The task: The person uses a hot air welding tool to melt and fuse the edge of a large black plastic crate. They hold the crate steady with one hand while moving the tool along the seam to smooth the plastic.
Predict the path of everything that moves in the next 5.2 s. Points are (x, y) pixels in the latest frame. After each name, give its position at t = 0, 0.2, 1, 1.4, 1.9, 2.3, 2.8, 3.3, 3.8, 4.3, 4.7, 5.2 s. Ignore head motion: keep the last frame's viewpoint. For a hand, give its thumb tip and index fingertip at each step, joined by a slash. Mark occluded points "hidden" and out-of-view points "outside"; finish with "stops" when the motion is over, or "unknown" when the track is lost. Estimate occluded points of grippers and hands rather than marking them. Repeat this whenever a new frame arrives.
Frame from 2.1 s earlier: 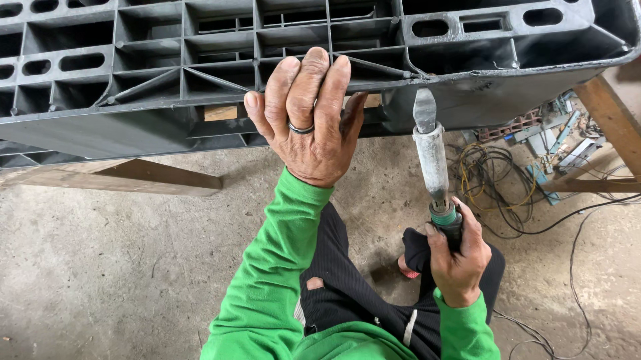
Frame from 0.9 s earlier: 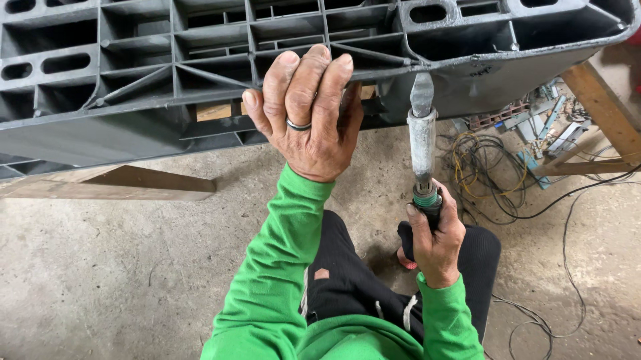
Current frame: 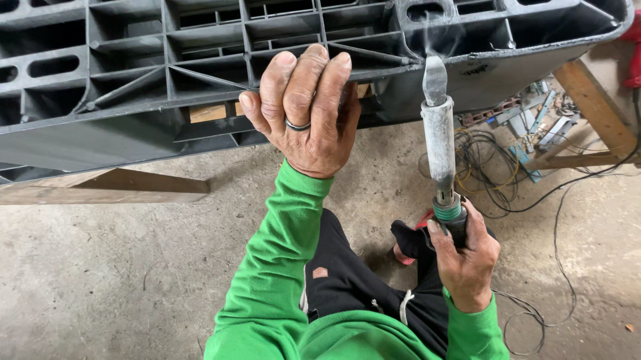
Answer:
green-handled plastic welding tool: (443, 175) (441, 171) (475, 221) (449, 201) (433, 181) (429, 174) (441, 173) (440, 170) (440, 180) (436, 175) (436, 171) (435, 169)
left hand: (350, 74)/(345, 58) (348, 78)/(343, 54) (345, 109)/(335, 92) (354, 97)/(339, 76) (353, 98)/(339, 85) (352, 99)/(339, 85) (355, 99)/(339, 85) (387, 124)/(341, 70) (415, 122)/(365, 63) stops
right hand: (434, 223)/(455, 198) (434, 222)/(454, 198) (454, 290)/(453, 243) (440, 255)/(463, 229) (422, 236)/(452, 215) (422, 223)/(455, 205) (439, 212)/(475, 186) (438, 213)/(471, 181) (434, 219)/(459, 192) (433, 217)/(458, 189) (432, 207)/(463, 180) (432, 206)/(461, 177)

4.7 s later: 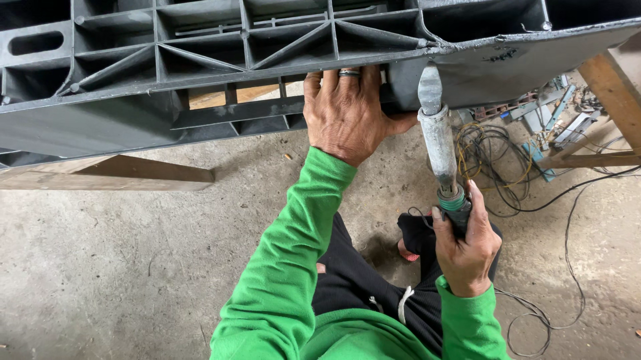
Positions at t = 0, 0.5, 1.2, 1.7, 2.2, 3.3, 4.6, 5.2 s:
green-handled plastic welding tool: (445, 171) (444, 169) (441, 184) (440, 173) (452, 166) (442, 180) (457, 196) (450, 185)
right hand: (440, 208)/(473, 181) (439, 206)/(471, 178) (433, 219)/(459, 195) (435, 211)/(461, 184) (459, 200)/(486, 169) (436, 213)/(461, 188) (477, 258)/(430, 230) (479, 250)/(433, 228)

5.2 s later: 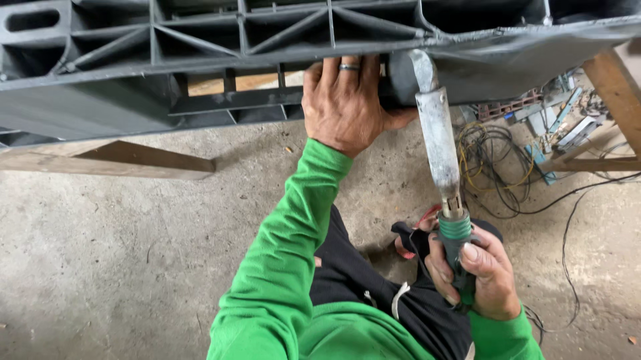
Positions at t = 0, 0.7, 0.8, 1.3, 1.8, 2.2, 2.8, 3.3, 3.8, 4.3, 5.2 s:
green-handled plastic welding tool: (448, 183) (489, 188) (500, 188) (496, 192) (459, 206) (452, 200) (494, 192) (484, 200) (480, 192) (477, 189) (454, 191)
right hand: (473, 249)/(429, 225) (510, 263)/(487, 225) (522, 266)/(498, 227) (534, 273)/(485, 238) (493, 289)/(440, 253) (482, 283)/(435, 248) (528, 270)/(485, 231) (521, 265)/(462, 252) (519, 248)/(458, 242) (507, 257)/(458, 232) (474, 262)/(440, 231)

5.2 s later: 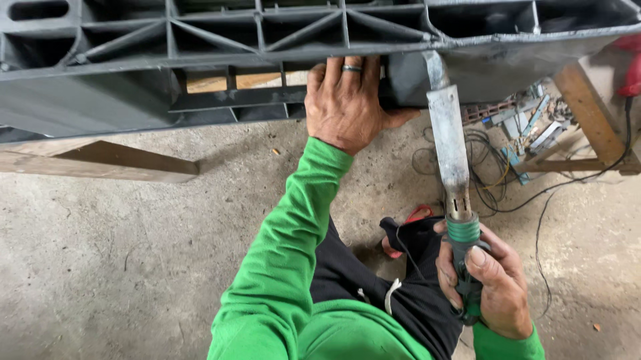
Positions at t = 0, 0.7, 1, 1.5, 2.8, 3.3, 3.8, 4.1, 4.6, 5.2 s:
green-handled plastic welding tool: (457, 187) (479, 188) (486, 209) (452, 176) (443, 213) (427, 192) (449, 189) (491, 187) (482, 194) (477, 186)
right hand: (478, 252)/(442, 225) (511, 256)/(464, 228) (503, 277)/(456, 244) (434, 222)/(466, 198) (448, 279)/(429, 245) (436, 258)/(406, 230) (462, 259)/(432, 228) (527, 256)/(483, 227) (528, 249)/(469, 238) (524, 245)/(474, 230)

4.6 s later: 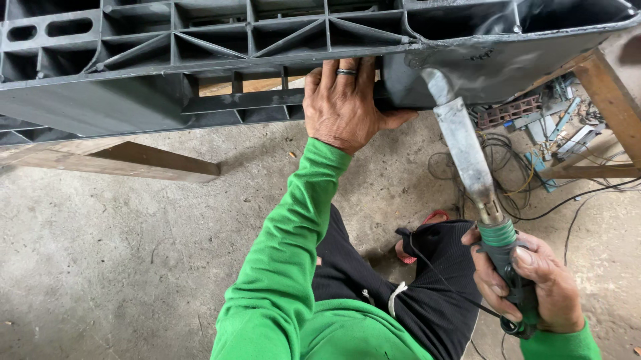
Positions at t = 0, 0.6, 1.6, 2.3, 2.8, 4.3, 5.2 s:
green-handled plastic welding tool: (482, 193) (477, 185) (455, 192) (453, 190) (469, 195) (487, 204) (453, 207)
right hand: (527, 249)/(470, 238) (522, 245)/(475, 230) (477, 259)/(441, 235) (476, 256)/(438, 233) (494, 262)/(452, 236) (512, 279)/(456, 256) (482, 272)/(435, 250)

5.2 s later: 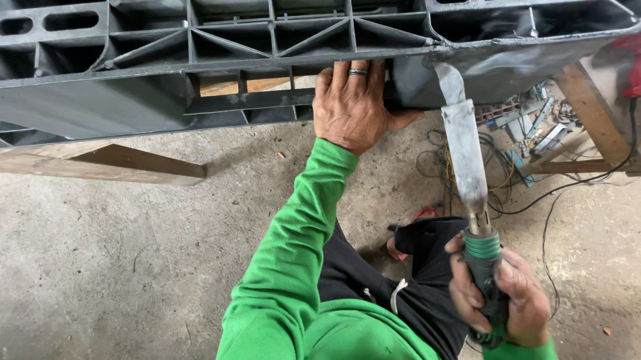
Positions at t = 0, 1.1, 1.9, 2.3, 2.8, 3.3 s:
green-handled plastic welding tool: (475, 201) (450, 194) (470, 198) (477, 188) (455, 189) (450, 183)
right hand: (508, 263)/(456, 243) (457, 265)/(433, 232) (505, 263)/(455, 242) (513, 254)/(465, 233) (482, 255)/(441, 233) (471, 252)/(434, 227)

